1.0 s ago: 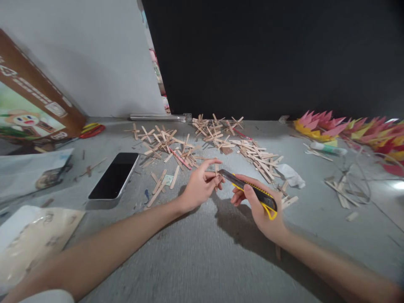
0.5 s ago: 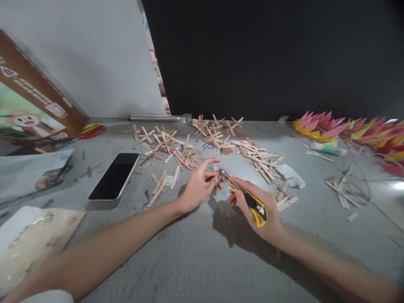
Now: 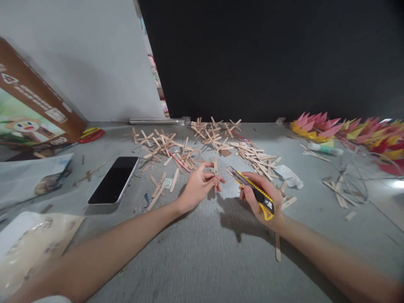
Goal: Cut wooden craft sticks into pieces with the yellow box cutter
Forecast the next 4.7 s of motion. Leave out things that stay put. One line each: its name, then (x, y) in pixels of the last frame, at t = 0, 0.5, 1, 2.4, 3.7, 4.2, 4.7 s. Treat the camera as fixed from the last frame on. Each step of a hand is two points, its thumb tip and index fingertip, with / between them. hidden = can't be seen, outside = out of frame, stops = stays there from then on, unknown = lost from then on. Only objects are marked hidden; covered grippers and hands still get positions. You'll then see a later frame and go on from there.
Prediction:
yellow and black box cutter: (252, 190) (251, 185) (248, 181) (257, 176) (250, 177) (248, 180) (246, 174)
wooden craft stick: (216, 173) (219, 173) (220, 174) (232, 198) (225, 190) (224, 192) (227, 196)
left hand: (224, 176)/(216, 169) (224, 173)/(221, 178) (223, 173)/(221, 182) (230, 193)/(230, 197) (223, 188)/(221, 172) stops
right hand: (244, 188)/(243, 175) (243, 184)/(241, 174) (239, 183)/(238, 170) (250, 174)/(256, 173) (237, 168)/(250, 186) (234, 172)/(248, 190) (234, 170)/(238, 175)

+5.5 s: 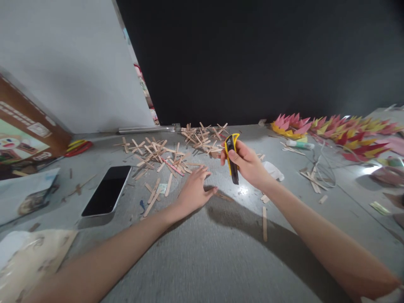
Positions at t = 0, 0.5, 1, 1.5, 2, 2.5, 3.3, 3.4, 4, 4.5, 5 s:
yellow and black box cutter: (232, 157) (240, 155) (239, 163) (236, 169) (236, 175) (235, 179) (239, 178) (243, 171) (243, 164) (237, 173) (232, 176)
wooden craft stick: (221, 195) (221, 193) (221, 193) (222, 193) (220, 194) (219, 193) (220, 193) (220, 194) (217, 193) (217, 192) (214, 191)
left hand: (217, 187)/(212, 175) (217, 187)/(212, 174) (217, 187)/(212, 174) (216, 188)/(212, 175) (216, 188)/(212, 175) (216, 188)/(212, 175) (216, 188)/(212, 174) (216, 184)/(214, 178) (212, 189)/(214, 194) stops
right hand: (229, 150)/(226, 152) (239, 141)/(235, 149) (238, 140)/(240, 156) (235, 143)/(236, 159) (233, 154)/(240, 173) (230, 159)/(239, 178) (238, 156)/(244, 179) (245, 148)/(248, 171) (246, 142)/(246, 161) (238, 148)/(244, 173) (231, 154)/(238, 176)

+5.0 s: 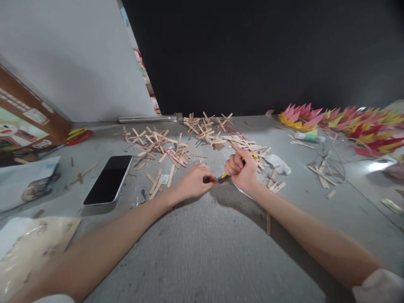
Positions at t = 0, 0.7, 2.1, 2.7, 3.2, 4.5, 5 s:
left hand: (217, 182)/(217, 185) (218, 188)/(212, 191) stops
right hand: (237, 145)/(244, 168) (237, 147)/(247, 167) (234, 150)/(244, 170) (232, 153)/(242, 172) (232, 151)/(243, 170) (232, 152)/(242, 171) (235, 149)/(245, 170)

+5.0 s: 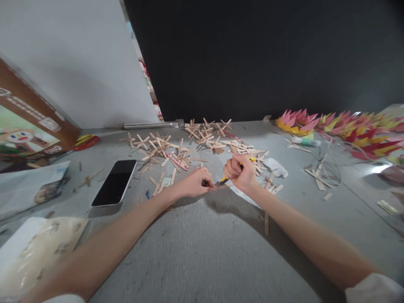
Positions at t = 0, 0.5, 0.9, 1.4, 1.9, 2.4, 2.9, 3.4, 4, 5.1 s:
yellow and black box cutter: (236, 171) (234, 173) (233, 174) (241, 170) (249, 191) (251, 172) (246, 180) (247, 187) (238, 187) (236, 190)
wooden craft stick: (216, 188) (215, 189) (215, 188) (217, 188) (215, 190) (229, 181) (223, 174) (211, 174) stops
left hand: (215, 190)/(210, 193) (215, 190)/(211, 193) (215, 190)/(211, 193) (217, 190)/(213, 191) (200, 190)/(209, 193) (217, 182)/(219, 186) (213, 172)/(214, 170) (215, 168)/(211, 173) (218, 176)/(214, 173) (217, 177)/(215, 174)
right hand: (232, 154)/(243, 173) (229, 158)/(240, 177) (230, 156)/(240, 175) (240, 148)/(242, 169) (236, 193)/(237, 195) (241, 170)/(236, 166) (234, 179)/(236, 174) (240, 186)/(237, 175) (232, 189)/(229, 179) (229, 192)/(227, 183)

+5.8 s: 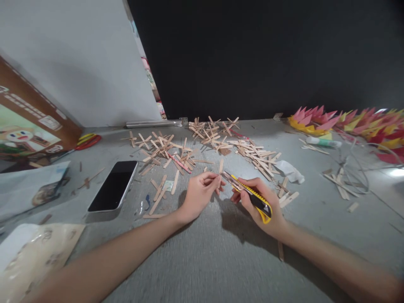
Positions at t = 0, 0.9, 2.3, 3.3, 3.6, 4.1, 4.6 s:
yellow and black box cutter: (250, 194) (253, 181) (247, 195) (252, 190) (244, 198) (240, 201) (241, 197)
right hand: (240, 195)/(239, 185) (249, 176)/(243, 176) (238, 195)/(237, 188) (245, 185)/(241, 184) (237, 199)/(232, 188) (244, 199)/(225, 191) (246, 198)/(226, 197)

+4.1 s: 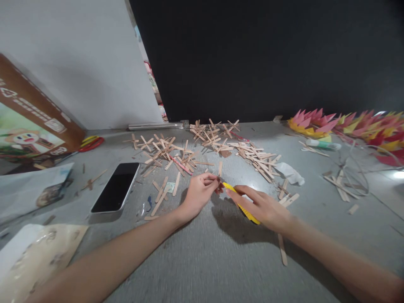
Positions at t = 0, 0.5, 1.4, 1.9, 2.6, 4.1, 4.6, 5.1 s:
yellow and black box cutter: (241, 203) (242, 198) (255, 188) (259, 188) (253, 197) (250, 200) (249, 199) (244, 206)
right hand: (245, 201)/(225, 193) (247, 200)/(226, 198) (250, 189)/(242, 176) (251, 190)/(246, 178) (245, 199)/(241, 185) (243, 202)/(236, 188) (242, 202)/(236, 187) (239, 208)/(229, 193)

